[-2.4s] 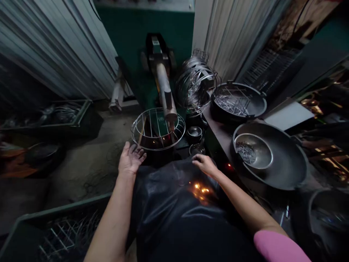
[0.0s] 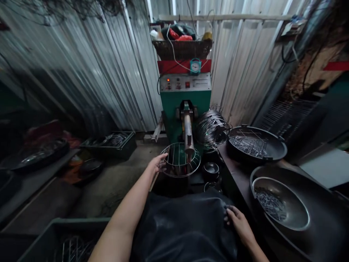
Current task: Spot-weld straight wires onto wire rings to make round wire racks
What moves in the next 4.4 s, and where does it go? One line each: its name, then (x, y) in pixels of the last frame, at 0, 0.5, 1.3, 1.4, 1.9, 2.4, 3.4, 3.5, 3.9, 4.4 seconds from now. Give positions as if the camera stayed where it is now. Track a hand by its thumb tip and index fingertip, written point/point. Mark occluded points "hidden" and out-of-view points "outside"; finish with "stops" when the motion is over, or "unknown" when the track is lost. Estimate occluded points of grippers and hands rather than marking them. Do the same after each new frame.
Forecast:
left hand: (168, 154)/(164, 157) (167, 161)/(160, 164) (170, 161)/(164, 162) (170, 160)/(164, 162) (169, 159)/(164, 162) (169, 159)/(164, 163) (167, 163)/(162, 166) (166, 165)/(161, 168) (170, 164)/(164, 166) (171, 161)/(166, 162)
right hand: (225, 209)/(224, 209) (196, 173)/(194, 172) (192, 172)/(190, 172) (192, 171)/(191, 171) (190, 168)/(189, 168) (191, 167)/(190, 167) (201, 176)/(198, 175) (190, 173)/(188, 172) (188, 176)/(186, 176) (190, 171)/(188, 171)

